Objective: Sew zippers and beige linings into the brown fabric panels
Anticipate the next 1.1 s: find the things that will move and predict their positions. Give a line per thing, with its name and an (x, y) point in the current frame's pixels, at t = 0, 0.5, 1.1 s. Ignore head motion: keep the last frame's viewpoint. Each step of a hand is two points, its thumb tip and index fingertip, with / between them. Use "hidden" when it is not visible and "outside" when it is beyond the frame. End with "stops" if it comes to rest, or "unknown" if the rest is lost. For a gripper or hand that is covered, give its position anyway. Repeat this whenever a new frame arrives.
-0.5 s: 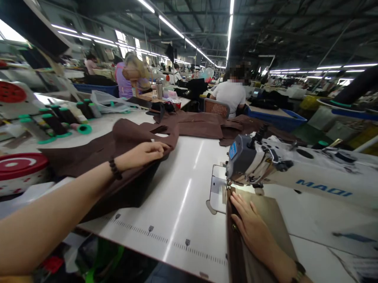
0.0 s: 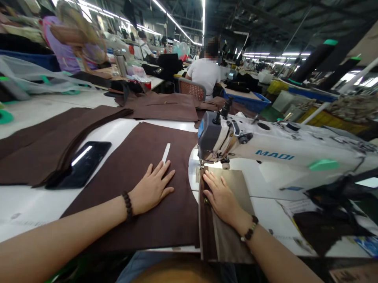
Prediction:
brown fabric panel with slit: (151, 177) (153, 177) (163, 174)
left hand: (172, 188)/(175, 172) (168, 230)/(181, 209) (178, 205)/(191, 190)

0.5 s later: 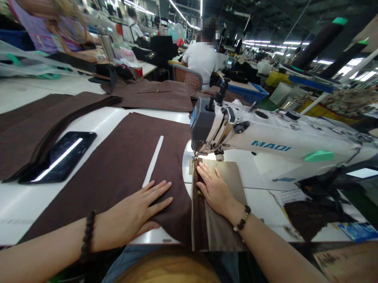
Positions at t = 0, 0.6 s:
brown fabric panel with slit: (142, 169) (151, 166)
beige lining with zipper: (219, 203) (224, 197)
left hand: (158, 223)/(173, 201) (167, 199)/(182, 183)

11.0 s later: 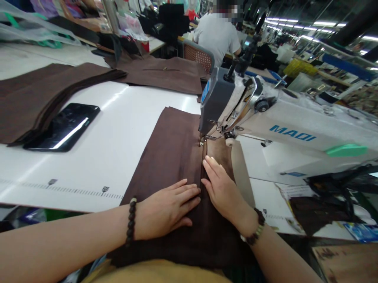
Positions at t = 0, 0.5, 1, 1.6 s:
brown fabric panel with slit: (194, 177) (193, 177) (193, 170) (190, 153)
beige lining with zipper: (241, 173) (242, 173) (242, 171) (238, 158)
left hand: (194, 223)/(201, 201) (197, 225)/(204, 204) (197, 208)/(203, 192) (196, 178)/(203, 170)
right hand: (207, 179)/(203, 161) (206, 178)/(203, 163) (207, 168)/(203, 155) (205, 150)/(202, 144)

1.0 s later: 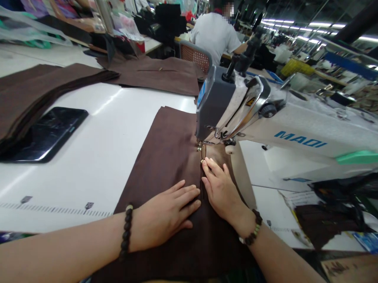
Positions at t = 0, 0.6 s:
brown fabric panel with slit: (190, 179) (187, 160)
beige lining with zipper: (243, 179) (239, 165)
left hand: (195, 224)/(201, 205) (194, 189)/(201, 179)
right hand: (205, 177)/(201, 162) (204, 156)/(200, 149)

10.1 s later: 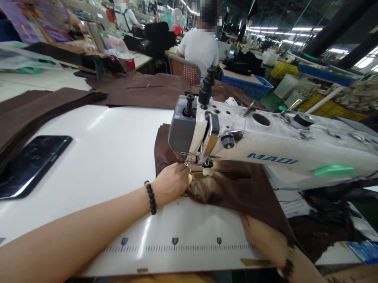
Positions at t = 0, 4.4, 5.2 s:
brown fabric panel with slit: (221, 182) (203, 187) (205, 187)
beige lining with zipper: hidden (205, 169) (217, 175)
left hand: (190, 179)/(185, 183) (188, 190)/(183, 170) (187, 190)/(182, 176)
right hand: (235, 243)/(220, 234) (224, 189)/(223, 173) (192, 183)/(187, 170)

